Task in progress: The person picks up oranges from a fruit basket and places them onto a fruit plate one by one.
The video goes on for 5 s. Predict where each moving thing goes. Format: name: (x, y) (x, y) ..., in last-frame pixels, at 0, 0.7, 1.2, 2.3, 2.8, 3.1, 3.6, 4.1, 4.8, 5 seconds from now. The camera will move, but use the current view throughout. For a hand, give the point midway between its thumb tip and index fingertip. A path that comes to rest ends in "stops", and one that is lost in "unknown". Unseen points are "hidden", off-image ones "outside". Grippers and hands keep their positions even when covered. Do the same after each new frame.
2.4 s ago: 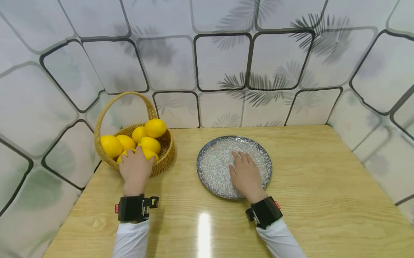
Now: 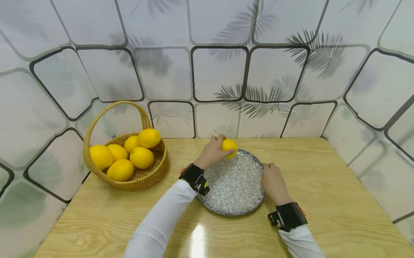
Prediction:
yellow citrus fruit: (228, 148) (228, 149) (227, 150) (223, 154) (215, 157) (213, 157) (212, 158) stops
speckled gray round plate: (231, 181) (231, 181) (231, 181) (227, 186) (218, 192) stops
left hand: (230, 144) (229, 148) (227, 148) (223, 153) (214, 157) (213, 156) (210, 154) (183, 133) (153, 130) (151, 131)
right hand: (264, 170) (264, 170) (264, 169) (255, 168) (247, 172) stops

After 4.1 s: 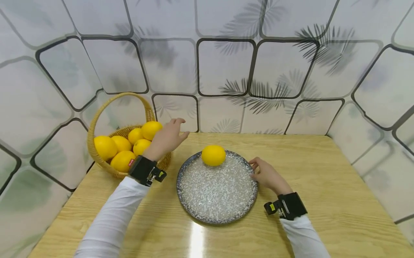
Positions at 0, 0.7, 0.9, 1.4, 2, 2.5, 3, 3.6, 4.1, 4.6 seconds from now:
yellow citrus fruit: (152, 130) (155, 130) (154, 130) (155, 129) (156, 130) (159, 132) (162, 133) (161, 132) (165, 132) (179, 139)
left hand: (187, 128) (156, 123) (155, 125) (157, 126) (158, 127) (162, 129) (164, 129) (164, 130) (168, 131) (183, 139)

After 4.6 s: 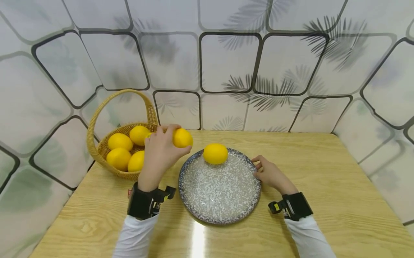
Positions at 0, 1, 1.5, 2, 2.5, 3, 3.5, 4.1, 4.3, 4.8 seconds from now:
yellow citrus fruit: (182, 138) (204, 153) (208, 157) (210, 162) (207, 165) stops
left hand: (185, 138) (207, 152) (211, 157) (212, 162) (210, 164) (208, 161) (208, 159) (208, 160) (208, 160) (207, 154)

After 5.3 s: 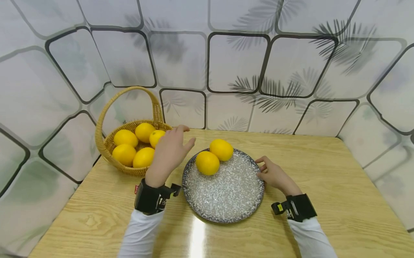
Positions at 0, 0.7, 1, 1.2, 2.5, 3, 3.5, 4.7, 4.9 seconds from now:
yellow citrus fruit: (124, 155) hidden hidden hidden (137, 149) (138, 149) (138, 151) (139, 141) (140, 140)
left hand: (192, 135) (140, 126) (136, 130) (138, 133) (138, 144) (138, 145) (138, 146) (140, 138) (141, 137)

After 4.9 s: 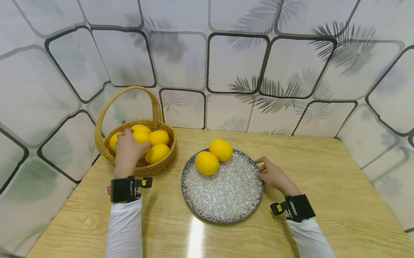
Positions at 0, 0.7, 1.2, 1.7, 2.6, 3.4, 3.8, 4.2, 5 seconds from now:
yellow citrus fruit: (139, 140) (142, 136) (147, 132) (154, 129) (175, 129) (191, 134) (204, 141) (210, 144) (223, 154)
left hand: (140, 136) (143, 135) (147, 129) (154, 127) (177, 129) (193, 134) (205, 140) (211, 144) (224, 153)

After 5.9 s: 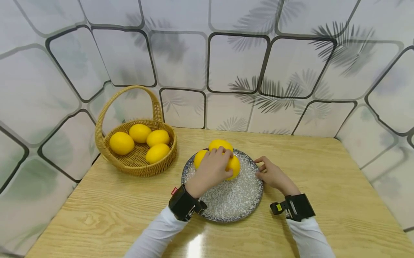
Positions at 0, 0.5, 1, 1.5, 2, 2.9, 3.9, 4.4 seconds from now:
left hand: (231, 164) (231, 163) (215, 149) (202, 143) (184, 137) (165, 141) (160, 147) (160, 146)

